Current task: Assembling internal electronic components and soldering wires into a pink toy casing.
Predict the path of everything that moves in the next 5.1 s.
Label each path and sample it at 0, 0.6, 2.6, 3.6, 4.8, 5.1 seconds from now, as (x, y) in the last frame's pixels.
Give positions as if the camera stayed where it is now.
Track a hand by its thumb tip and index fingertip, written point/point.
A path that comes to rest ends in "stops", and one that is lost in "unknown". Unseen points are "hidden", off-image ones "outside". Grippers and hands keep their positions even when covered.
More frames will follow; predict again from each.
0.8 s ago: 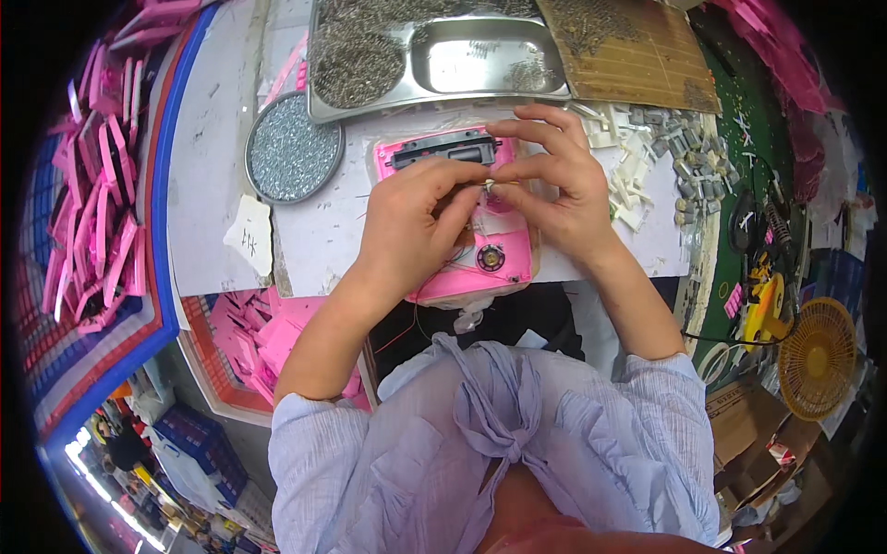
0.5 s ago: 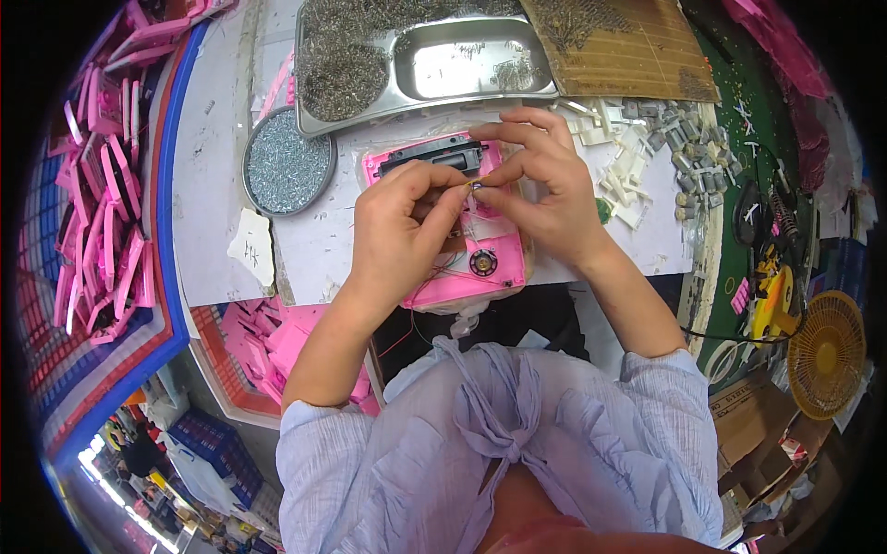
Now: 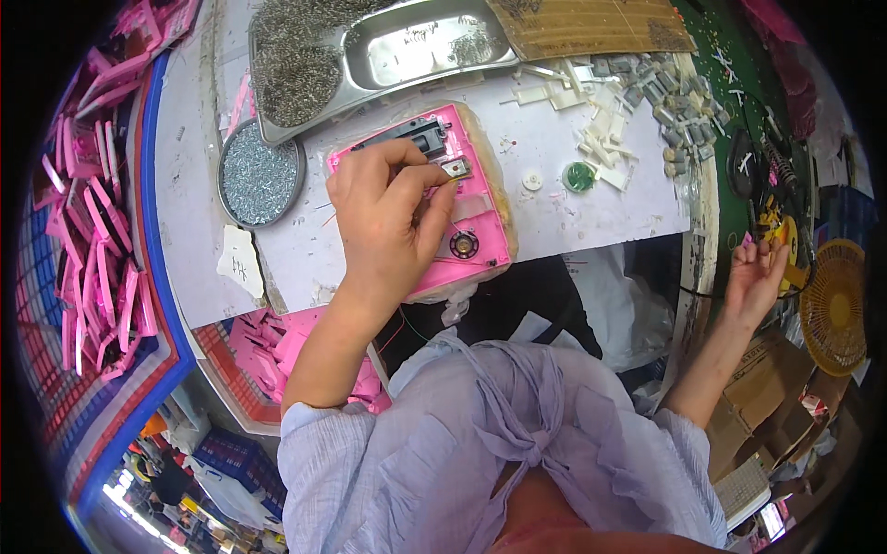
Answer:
left hand: (448, 189)/(440, 180) (427, 205)/(419, 201) (449, 193)/(443, 181) (452, 184)/(445, 174) (451, 185)/(446, 166) (372, 216)/(351, 188)
right hand: (783, 247)/(772, 239) (805, 323)/(802, 295) (595, 234)/(599, 203) (570, 223)/(573, 194) (574, 220)/(580, 193) (596, 212)/(600, 183)

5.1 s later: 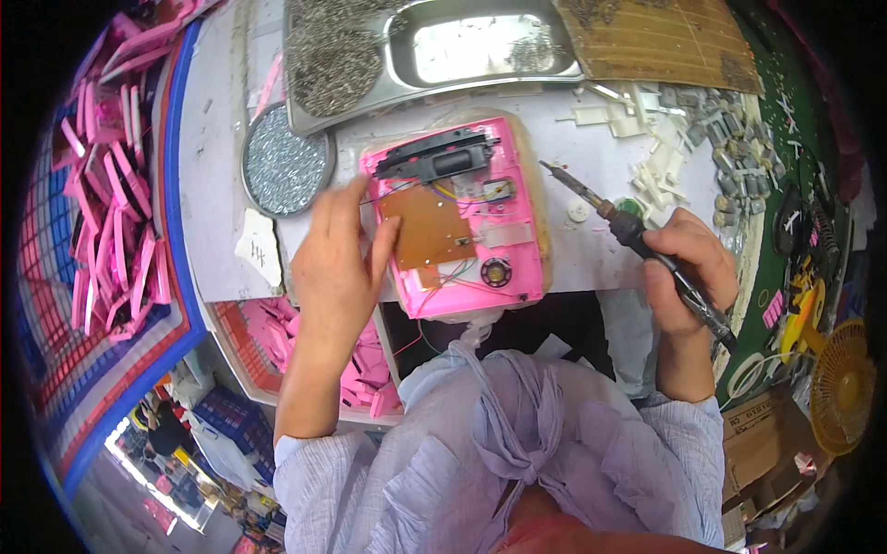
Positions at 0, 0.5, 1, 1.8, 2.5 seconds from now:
black soldering iron: (640, 241) (564, 183) (464, 128) (547, 185) (553, 255)
thin red wire: (388, 193) (413, 181) (439, 171) (458, 177) (458, 174)
left hand: (400, 225)/(380, 193) (427, 185)/(421, 179) (436, 191)/(428, 177) (436, 196)/(426, 197) (432, 195)/(421, 196)
right hand: (640, 260)/(651, 232) (546, 230)/(550, 171) (443, 170)/(418, 105) (514, 226)/(525, 184) (545, 259)/(542, 241)

